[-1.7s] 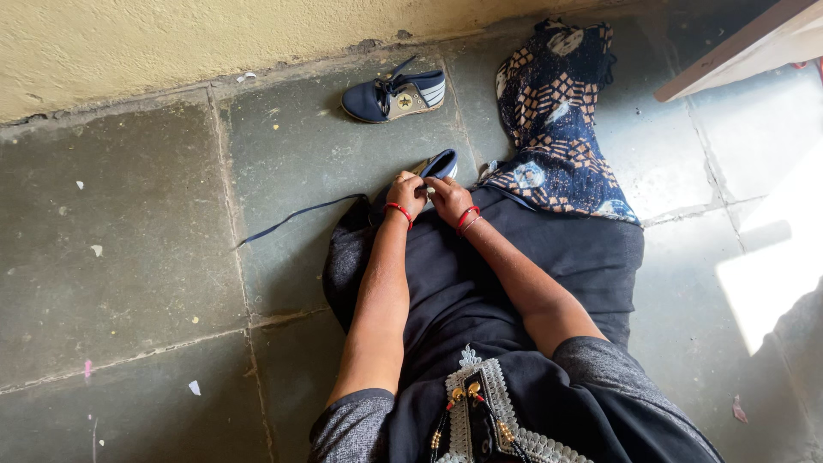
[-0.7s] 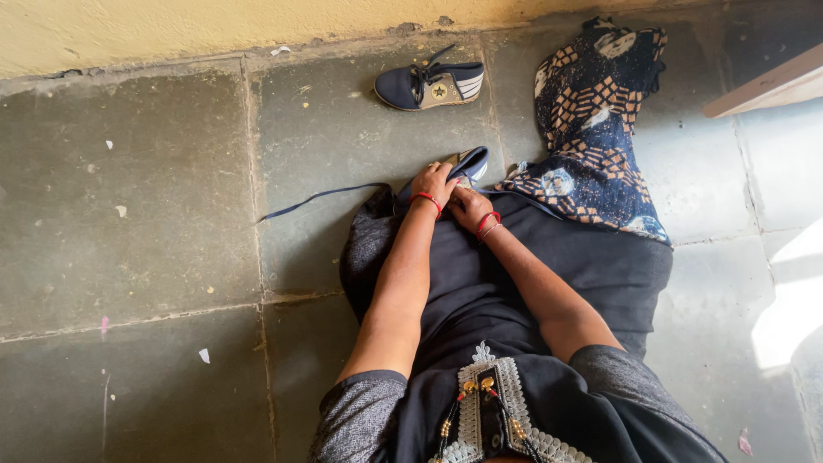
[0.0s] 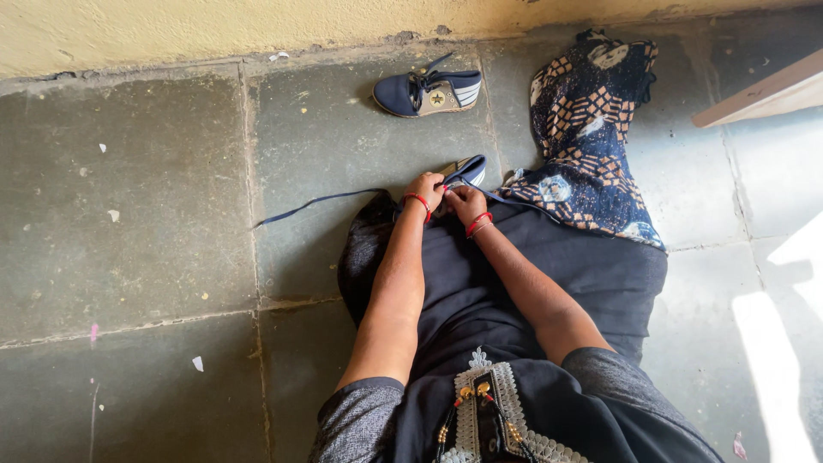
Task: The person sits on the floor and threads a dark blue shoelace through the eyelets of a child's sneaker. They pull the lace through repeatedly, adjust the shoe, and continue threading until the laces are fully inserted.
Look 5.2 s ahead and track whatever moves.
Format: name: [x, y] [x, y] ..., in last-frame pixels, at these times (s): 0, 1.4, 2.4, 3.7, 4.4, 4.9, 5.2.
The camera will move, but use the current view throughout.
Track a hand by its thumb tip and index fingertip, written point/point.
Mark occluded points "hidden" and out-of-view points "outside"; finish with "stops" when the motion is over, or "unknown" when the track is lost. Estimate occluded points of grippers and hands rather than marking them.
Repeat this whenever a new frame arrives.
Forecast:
navy and beige child's sneaker: [455, 177] [453, 184] [453, 183] [438, 189] [449, 180] stops
dark blue shoelace: [350, 194] [437, 225] [438, 228] [383, 158] [380, 163] [384, 165] [390, 165]
left hand: [445, 185]/[444, 176] [445, 181]/[443, 174] [447, 181]/[444, 172] [348, 148]/[320, 145] [448, 197]/[443, 183] [446, 190]/[441, 180] [445, 194]/[443, 187]
right hand: [445, 191]/[444, 196] [443, 257]/[442, 254] [450, 234]/[449, 234] [454, 208]/[451, 168] [460, 200]/[452, 175] [468, 192]/[468, 160] [477, 185]/[469, 156]

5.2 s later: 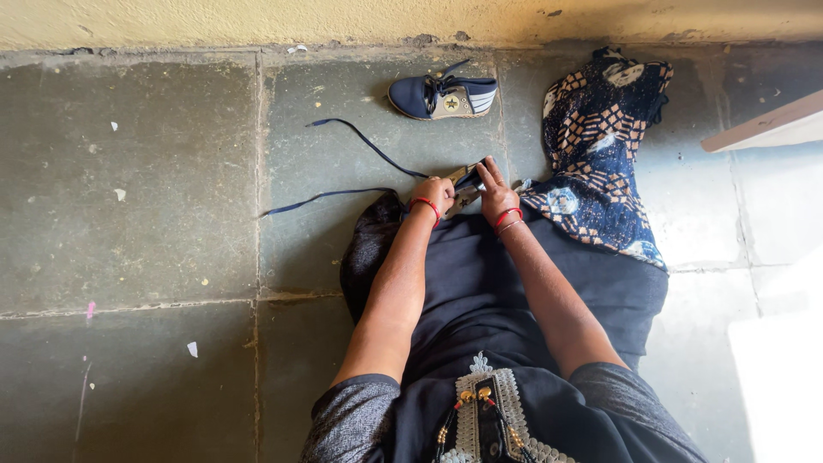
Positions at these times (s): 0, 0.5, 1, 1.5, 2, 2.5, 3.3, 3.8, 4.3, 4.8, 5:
navy and beige child's sneaker: [462, 188] [459, 184] [455, 183] [459, 182] [460, 183] [452, 189] [428, 185] [436, 183] [427, 191] [435, 185] [434, 187]
dark blue shoelace: [399, 167] [400, 169] [397, 162] [405, 162] [408, 164] [411, 174] [340, 196] [361, 189] [353, 194] [356, 190] [360, 189]
left hand: [452, 200]/[450, 193] [452, 195]/[452, 197] [454, 189]/[448, 190] [459, 202]/[449, 199] [467, 201]/[456, 211] [464, 208]/[460, 215] [375, 172]/[365, 169] [433, 180]/[430, 179] [391, 162]/[401, 164] [426, 189]/[427, 183] [421, 186]/[422, 186]
right hand: [485, 193]/[479, 164] [483, 191]/[472, 166] [475, 191]/[468, 161] [478, 190]/[470, 161] [475, 195]/[468, 162] [471, 196]/[468, 170] [465, 200]/[463, 169] stops

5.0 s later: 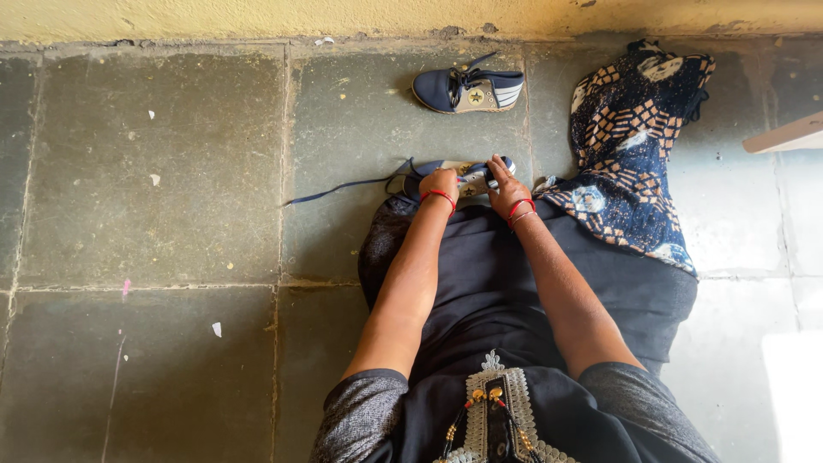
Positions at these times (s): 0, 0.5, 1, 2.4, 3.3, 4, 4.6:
dark blue shoelace: [388, 179] [390, 174] [375, 172] [388, 173] [394, 172] stops
left hand: [449, 177]/[451, 178] [347, 163]/[350, 161] [451, 173]/[450, 167] [449, 158]/[445, 145] [438, 147]/[435, 146] [468, 174]/[473, 172] [424, 187]/[415, 192]
right hand: [490, 194]/[490, 162] [491, 192]/[487, 161] [498, 195]/[492, 187] [489, 190]/[486, 179] [491, 188]/[497, 171] stops

